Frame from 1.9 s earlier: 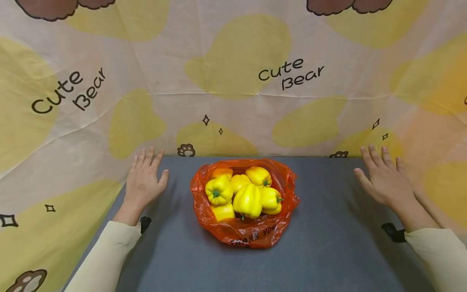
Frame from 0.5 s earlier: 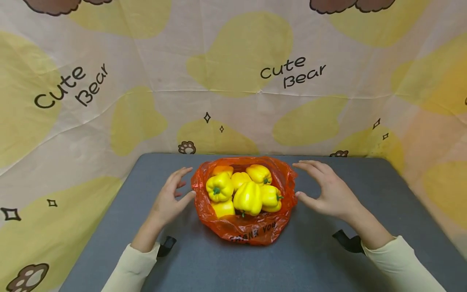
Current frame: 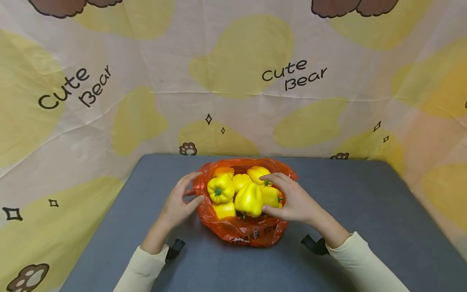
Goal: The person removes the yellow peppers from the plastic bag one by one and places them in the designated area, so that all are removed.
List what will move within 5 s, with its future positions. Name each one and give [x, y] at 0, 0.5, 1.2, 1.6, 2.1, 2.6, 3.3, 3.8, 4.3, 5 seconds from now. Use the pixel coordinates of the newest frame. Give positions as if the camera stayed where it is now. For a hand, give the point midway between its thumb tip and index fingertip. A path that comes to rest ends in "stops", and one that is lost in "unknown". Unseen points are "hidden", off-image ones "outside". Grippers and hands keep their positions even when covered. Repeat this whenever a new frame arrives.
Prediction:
yellow bell pepper: [250, 200] [249, 199] [249, 199] [250, 198] [258, 186] [273, 171] [302, 158] [312, 163] [311, 172] [308, 176]
right hand: [259, 195] [246, 200] [243, 200] [244, 198] [252, 186] [269, 172] [298, 158] [307, 161] [305, 169] [303, 173]

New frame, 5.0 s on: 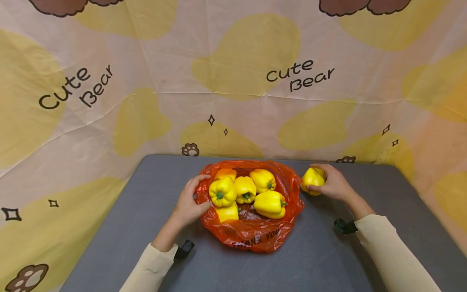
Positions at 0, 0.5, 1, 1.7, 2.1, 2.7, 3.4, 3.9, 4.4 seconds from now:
right hand: [307, 177] [306, 178] [308, 176] [303, 171] [291, 175] [270, 190] [262, 202] stops

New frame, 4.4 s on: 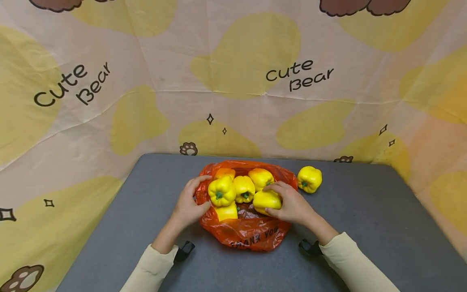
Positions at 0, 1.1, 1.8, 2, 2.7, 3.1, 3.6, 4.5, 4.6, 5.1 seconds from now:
yellow bell pepper: [268, 202] [291, 177] [322, 168] [328, 169] [340, 174] [338, 178] [335, 181] stops
right hand: [262, 201] [287, 174] [318, 164] [325, 164] [338, 169] [336, 172] [332, 175] [332, 176] [333, 175] [330, 168]

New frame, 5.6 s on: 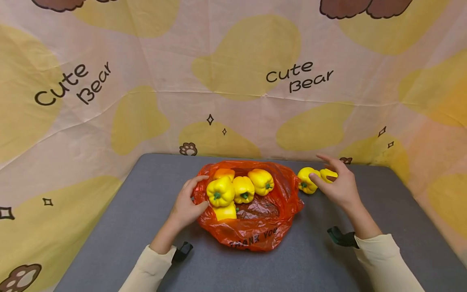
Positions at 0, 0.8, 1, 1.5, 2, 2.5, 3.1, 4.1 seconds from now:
yellow bell pepper: [220, 192] [220, 192] [220, 192] [220, 192] [221, 193] [222, 193] [237, 185] [291, 165]
right hand: [312, 165] [264, 172] [250, 176] [225, 186] [220, 189] [221, 188] [237, 180] [295, 162]

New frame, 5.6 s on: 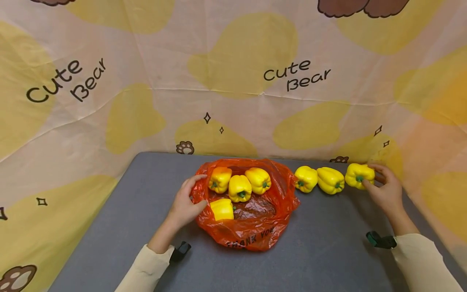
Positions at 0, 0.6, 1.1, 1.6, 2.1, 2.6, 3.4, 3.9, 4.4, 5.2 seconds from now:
yellow bell pepper: [359, 176] [358, 182] [358, 185] stops
right hand: [364, 173] [365, 180] [363, 184] [362, 184] [358, 172] [331, 169] [276, 177] [241, 192] [225, 203] [219, 207]

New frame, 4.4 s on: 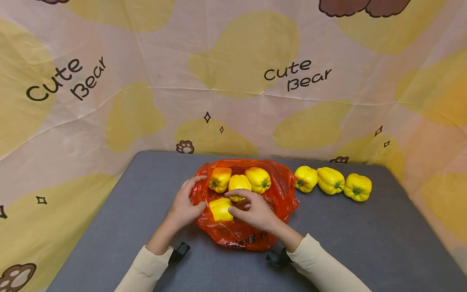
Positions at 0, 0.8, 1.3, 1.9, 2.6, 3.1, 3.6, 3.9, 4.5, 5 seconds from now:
yellow bell pepper: [222, 209] [221, 210] [221, 209] [223, 208] [240, 193] [268, 183] [293, 181] [306, 183] [314, 194] [311, 198]
right hand: [224, 203] [219, 207] [218, 208] [221, 205] [241, 190] [271, 180] [296, 177] [310, 179] [318, 188] [313, 192]

